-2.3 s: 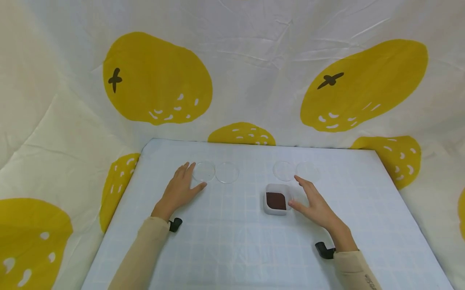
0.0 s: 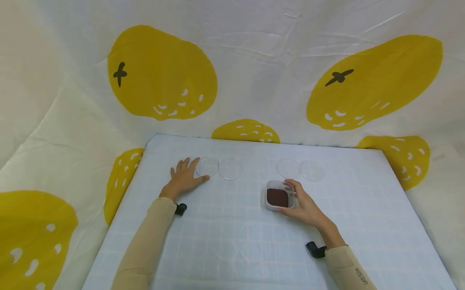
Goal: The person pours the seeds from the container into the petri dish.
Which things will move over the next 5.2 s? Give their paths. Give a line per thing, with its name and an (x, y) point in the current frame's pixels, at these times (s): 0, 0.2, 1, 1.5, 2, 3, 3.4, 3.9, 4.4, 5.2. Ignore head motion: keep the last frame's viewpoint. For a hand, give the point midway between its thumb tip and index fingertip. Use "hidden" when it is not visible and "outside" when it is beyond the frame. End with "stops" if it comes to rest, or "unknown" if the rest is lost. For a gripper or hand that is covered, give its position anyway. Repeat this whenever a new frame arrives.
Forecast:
small translucent square seed container: (280, 196) (278, 194) (268, 176) (261, 165) (250, 157) (232, 151) (225, 151) (219, 154) stops
right hand: (282, 197) (281, 195) (270, 177) (262, 165) (251, 155) (232, 148) (225, 149) (219, 151) (216, 153) (213, 154)

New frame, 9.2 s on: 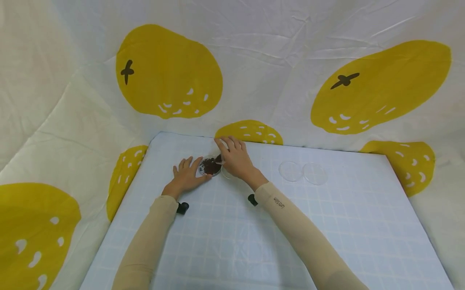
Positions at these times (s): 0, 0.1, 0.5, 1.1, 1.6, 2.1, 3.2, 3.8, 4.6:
small translucent square seed container: (219, 153) (219, 153) (223, 151) (232, 157) (245, 168) (257, 186) (255, 197) stops
right hand: (217, 149) (219, 150) (223, 149) (234, 158) (246, 169) (258, 187) (256, 198) (261, 194) (258, 163)

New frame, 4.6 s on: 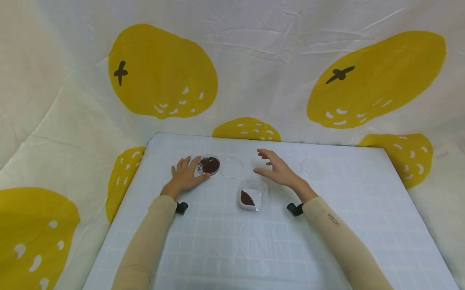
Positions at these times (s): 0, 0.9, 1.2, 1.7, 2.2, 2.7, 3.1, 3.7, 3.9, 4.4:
clear round petri dish lid: (232, 167) (232, 167) (232, 167) (232, 167) (230, 167) (230, 166) (229, 164) (225, 162) (224, 162) (217, 159)
right hand: (256, 160) (237, 161) (237, 165) (235, 168) (235, 168) (234, 165) (231, 162) (224, 159) (223, 158) (216, 158)

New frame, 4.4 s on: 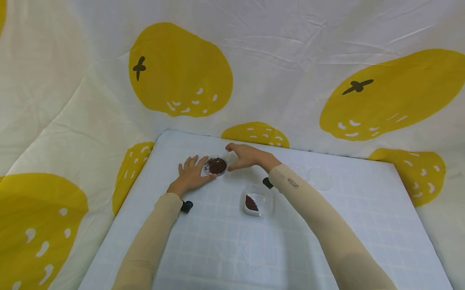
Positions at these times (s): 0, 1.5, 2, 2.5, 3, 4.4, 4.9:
clear round petri dish lid: (228, 160) (210, 165) (211, 166) (212, 166) (212, 167) (216, 166) (216, 166)
right hand: (225, 159) (207, 165) (207, 166) (207, 166) (207, 166) (240, 161) (263, 177)

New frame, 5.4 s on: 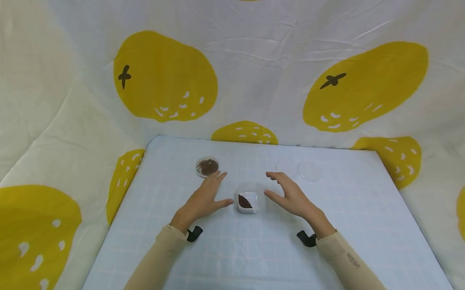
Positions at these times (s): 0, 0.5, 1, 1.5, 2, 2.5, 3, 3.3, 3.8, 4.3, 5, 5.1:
small translucent square seed container: (250, 198) (250, 198) (250, 198) (252, 197) (271, 193) (290, 191) (304, 190) (311, 189) (318, 185) (325, 180) (324, 173) (323, 172)
left hand: (228, 188) (234, 195) (234, 197) (236, 194) (244, 187) (255, 182) (266, 172) (272, 168) (280, 166) stops
right hand: (265, 184) (263, 193) (257, 198) (256, 196) (275, 194) (296, 193) (310, 192) (317, 192) (325, 187) (331, 183) (330, 173) (329, 172)

